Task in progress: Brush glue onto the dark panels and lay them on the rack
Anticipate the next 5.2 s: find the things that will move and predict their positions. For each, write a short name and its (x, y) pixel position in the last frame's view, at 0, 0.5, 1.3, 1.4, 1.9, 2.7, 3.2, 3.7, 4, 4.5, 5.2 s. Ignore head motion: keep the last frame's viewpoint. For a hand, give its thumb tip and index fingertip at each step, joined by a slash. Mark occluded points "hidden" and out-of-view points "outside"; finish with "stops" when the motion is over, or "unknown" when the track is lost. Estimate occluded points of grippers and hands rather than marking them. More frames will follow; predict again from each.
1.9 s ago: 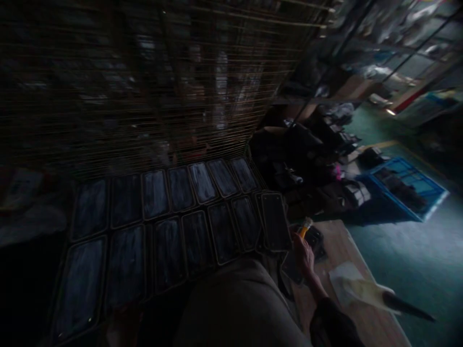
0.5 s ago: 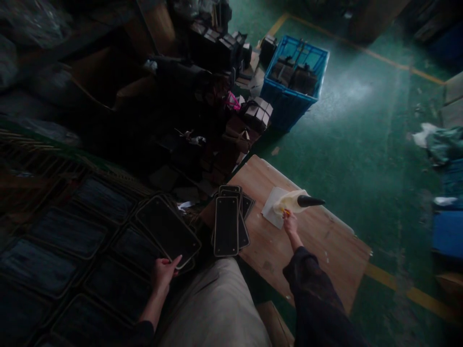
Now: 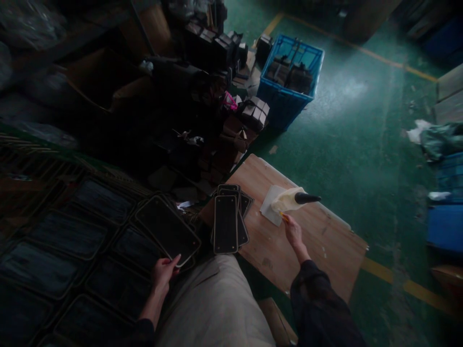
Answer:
orange-handled glue brush: (284, 218) (286, 215) (288, 227) (285, 226) (156, 225) (152, 230) (162, 259) (129, 220) (148, 260) (131, 240) (162, 244)
dark rectangular panel: (169, 229) (168, 230) (168, 231) (168, 232) (165, 236) (161, 235) stops
left hand: (181, 254)/(171, 260) (181, 256)/(173, 261) (175, 254)/(168, 262) (174, 255)/(167, 262) (169, 260)/(165, 267) (167, 262)/(164, 268) (166, 263)/(163, 269) stops
right hand: (283, 219)/(282, 215) (292, 212)/(286, 214) (293, 223)/(290, 224) (289, 226)/(288, 226) (161, 228)/(164, 222) (152, 234)/(155, 232) (160, 254)/(163, 255) (129, 226)/(133, 222) (143, 257)/(149, 254) (130, 245)/(136, 242) (160, 243)/(165, 241)

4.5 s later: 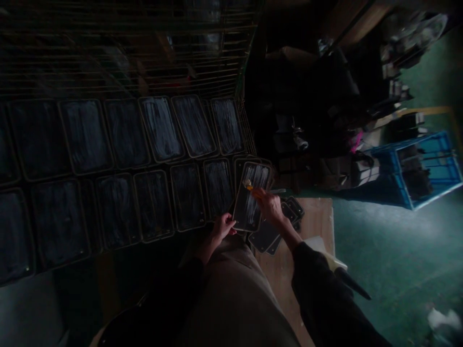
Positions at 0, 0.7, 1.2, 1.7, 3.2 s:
orange-handled glue brush: (253, 190) (268, 215) (273, 181) (253, 232) (278, 231)
right hand: (255, 195)/(251, 193) (272, 214)/(268, 213) (274, 188)/(271, 185) (259, 240)/(256, 238) (284, 237)/(278, 232)

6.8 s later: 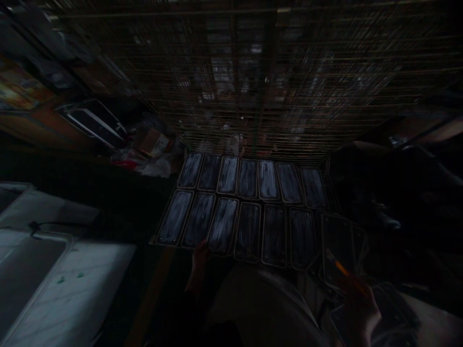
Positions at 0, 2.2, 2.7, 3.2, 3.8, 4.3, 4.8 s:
orange-handled glue brush: hidden (377, 240) (368, 243) (365, 241) (371, 254) (372, 295) (362, 248)

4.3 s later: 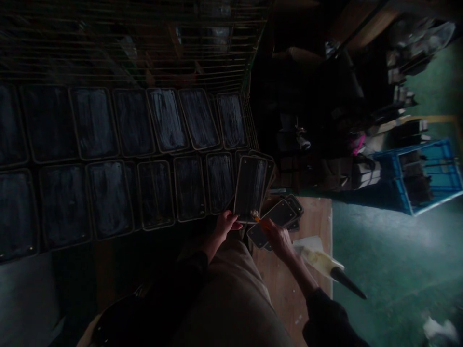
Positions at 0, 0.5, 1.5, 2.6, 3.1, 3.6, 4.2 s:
orange-handled glue brush: (262, 222) (261, 183) (258, 165) (254, 191) (266, 204) (270, 176) (266, 166)
right hand: (264, 227)/(260, 225) (266, 185)/(262, 184) (259, 172)/(255, 169) (260, 198)/(257, 195) (273, 211)/(269, 209) (274, 181)/(270, 178) (269, 172)/(266, 168)

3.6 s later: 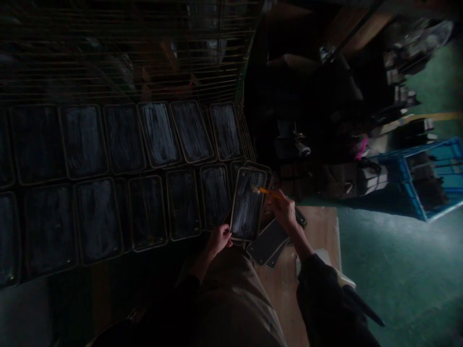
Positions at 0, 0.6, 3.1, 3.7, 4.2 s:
orange-handled glue brush: (265, 192) (261, 181) (271, 260) (249, 266) (261, 274)
dark rectangular panel: (248, 203) (248, 206) (176, 197) (161, 203) (165, 195)
left hand: (232, 234)/(230, 234) (234, 233)/(231, 233) (121, 258)/(130, 246) (122, 253)/(119, 249) unknown
right hand: (270, 197)/(266, 194) (265, 187)/(261, 183) (280, 280)/(283, 261) (252, 288)/(261, 265) (265, 297)/(270, 277)

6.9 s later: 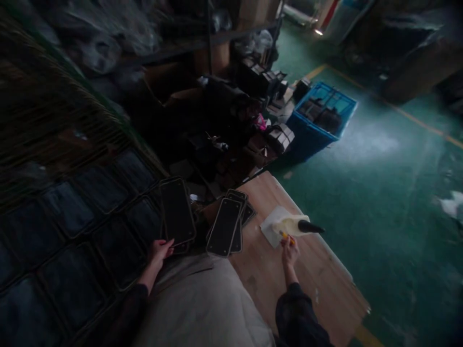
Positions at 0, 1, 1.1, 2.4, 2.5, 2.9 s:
orange-handled glue brush: (284, 235) (286, 243) (286, 243) (227, 215) (198, 210) (163, 189)

